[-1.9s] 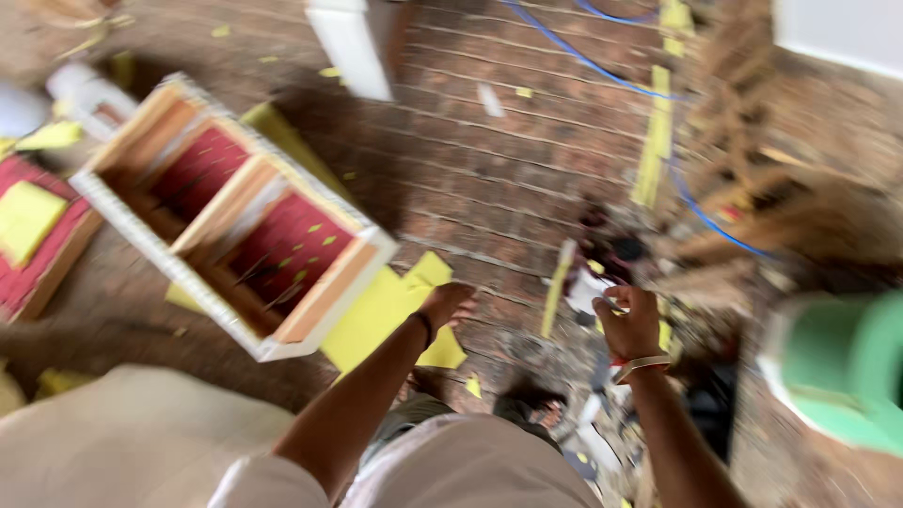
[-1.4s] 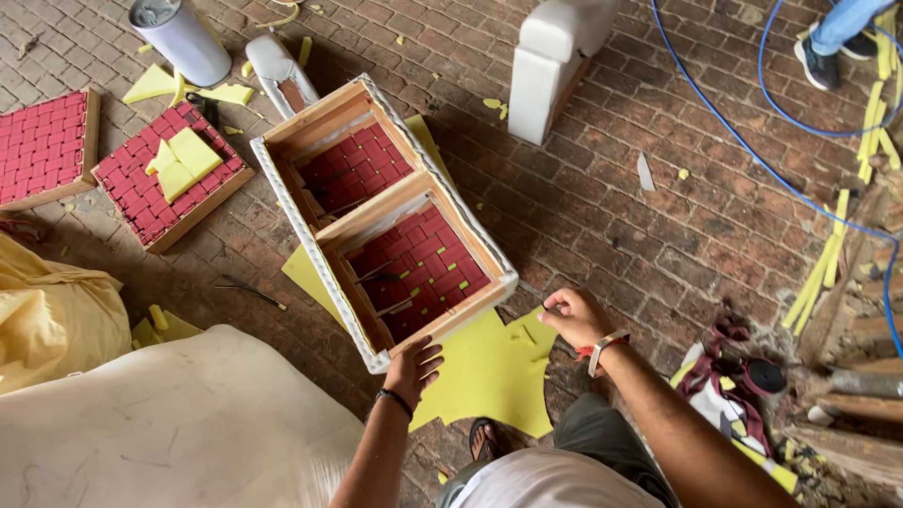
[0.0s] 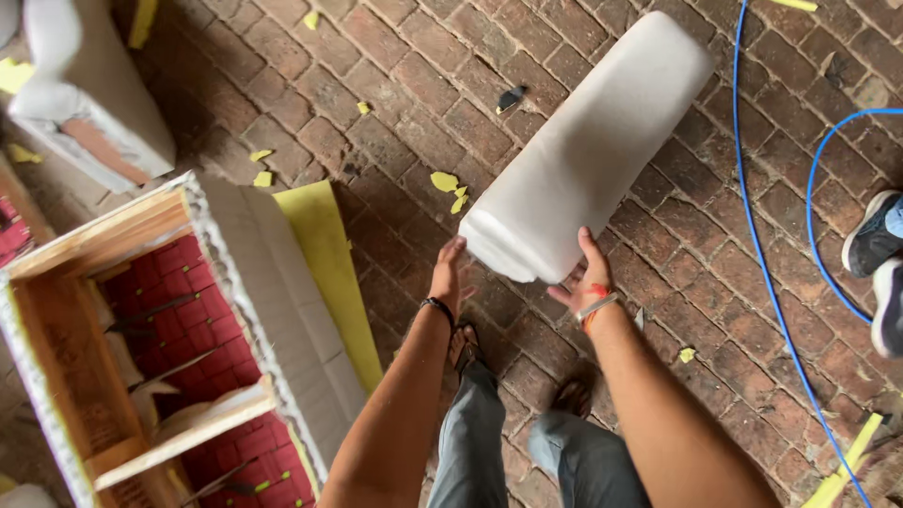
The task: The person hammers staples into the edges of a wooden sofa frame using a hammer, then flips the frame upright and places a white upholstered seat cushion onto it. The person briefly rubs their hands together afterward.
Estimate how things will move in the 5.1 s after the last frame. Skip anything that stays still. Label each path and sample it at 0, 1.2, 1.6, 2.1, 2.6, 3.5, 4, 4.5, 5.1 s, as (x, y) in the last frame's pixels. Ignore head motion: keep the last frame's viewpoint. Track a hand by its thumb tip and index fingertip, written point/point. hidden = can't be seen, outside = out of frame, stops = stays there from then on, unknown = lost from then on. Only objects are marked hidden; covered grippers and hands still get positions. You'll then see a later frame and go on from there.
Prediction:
white upholstered sofa base with wooden frame: (190, 360) (190, 360) (190, 360) (252, 399) (262, 382) (271, 329) (279, 283) (311, 177) (332, 196)
white padded sofa armrest: (581, 152) (609, 185) (636, 183) (636, 183) (636, 183) (636, 183) (636, 183) (616, 186) (628, 224)
left hand: (461, 236)/(458, 237) (561, 313)/(554, 308) (466, 425)/(458, 420) outside (493, 444)/(484, 456) (468, 466)/(451, 476) (532, 408)/(518, 405) (585, 303)/(570, 275) (561, 263)/(557, 257)
right hand: (584, 231)/(578, 243) (689, 268)/(722, 252) (524, 370)/(524, 346) (406, 469)/(426, 416) (437, 405)/(444, 378) (503, 371)/(481, 316) (547, 320)/(542, 297) (639, 271)/(696, 234) (622, 328)/(694, 301)

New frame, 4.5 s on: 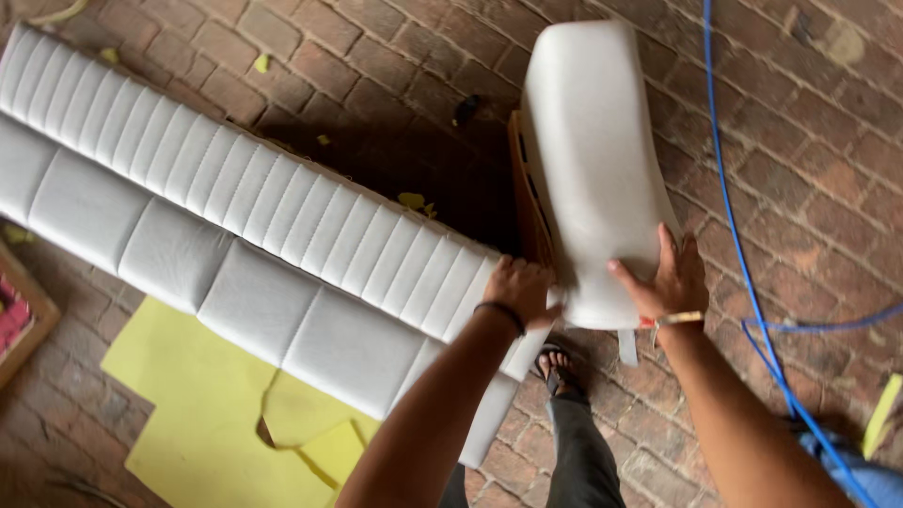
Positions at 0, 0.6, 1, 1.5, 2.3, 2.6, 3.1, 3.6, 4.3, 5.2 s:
white upholstered sofa base with wooden frame: (261, 233) (280, 252) (274, 197) (286, 164) (343, 109) (384, 69) stops
white padded sofa armrest: (593, 176) (610, 213) (620, 192) (631, 198) (637, 207) (633, 201) (611, 190) (615, 136) (641, 126) (637, 140)
left hand: (556, 311)/(542, 282) (528, 274)/(525, 268) (471, 291)/(458, 239) (472, 266)/(466, 217) (467, 215)/(462, 206) (462, 350)/(461, 343) (567, 310)/(551, 316) (590, 241)/(570, 251) (498, 296)/(488, 283) (247, 354)/(313, 420)
right hand: (610, 270)/(664, 224) (600, 329)/(669, 294) (604, 283)/(671, 257) (619, 289)/(690, 272) (627, 282)/(697, 273) (619, 278)/(687, 272) (591, 285)/(651, 252) (616, 235)/(654, 210) (603, 251)/(602, 227) outside/(314, 385)

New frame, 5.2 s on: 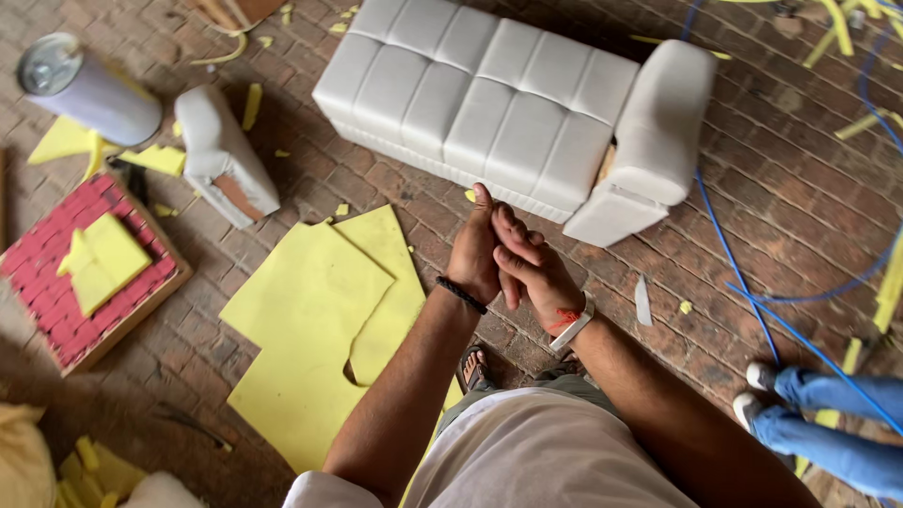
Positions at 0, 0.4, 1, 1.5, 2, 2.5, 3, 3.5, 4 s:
left hand: (472, 187)/(504, 220) (517, 193)/(536, 216) (555, 206)/(576, 203) (548, 198)/(566, 240) (545, 218)/(559, 255) (559, 250)/(572, 271) (515, 262)/(549, 279) (478, 302)/(506, 345) (455, 353)/(477, 330)
right hand: (498, 252)/(494, 216) (506, 252)/(522, 207) (554, 247)/(554, 211) (546, 277)/(563, 229) (533, 297)/(535, 258) (541, 304)/(536, 277) (533, 313)/(520, 265) (493, 386)/(481, 324) (495, 370)/(450, 353)

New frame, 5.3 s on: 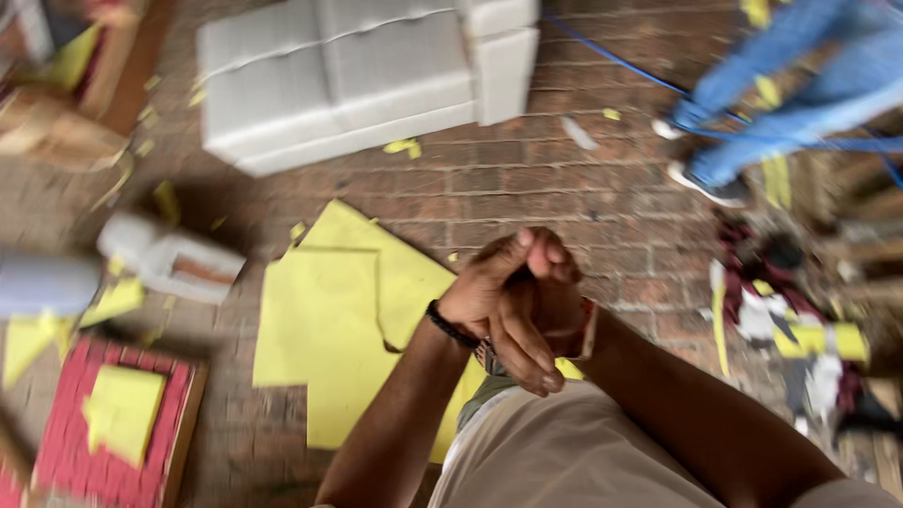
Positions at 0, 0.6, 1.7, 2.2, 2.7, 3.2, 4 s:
left hand: (524, 227)/(554, 261) outside outside outside outside outside outside
right hand: (557, 245)/(550, 359) outside outside outside outside outside outside

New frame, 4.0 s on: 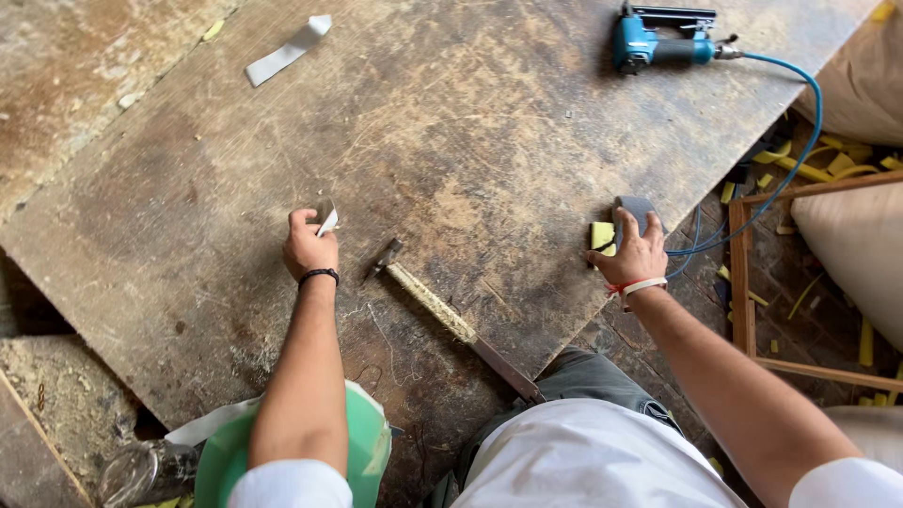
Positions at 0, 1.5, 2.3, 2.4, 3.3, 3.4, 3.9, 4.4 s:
small yellow foam scrap: (602, 237) (627, 310) (543, 382) (537, 391) (473, 480) (470, 482) outside outside
dark grey fabric scrap: (634, 216) (650, 285) (583, 391) (567, 399) (508, 489) (510, 493) hidden hidden
left hand: (327, 229)/(315, 214) (546, 272)/(533, 264) (461, 335)/(478, 333) (455, 331)/(474, 335) (432, 386)/(446, 379) (427, 393)/(451, 389) (484, 484)/(485, 472) outside
right hand: (590, 257)/(623, 212) (566, 293)/(559, 272) (531, 357)/(512, 331) (522, 350)/(496, 324) (486, 411)/(466, 398) (497, 417)/(474, 412) (533, 418)/(497, 419) (521, 439)/(482, 442)

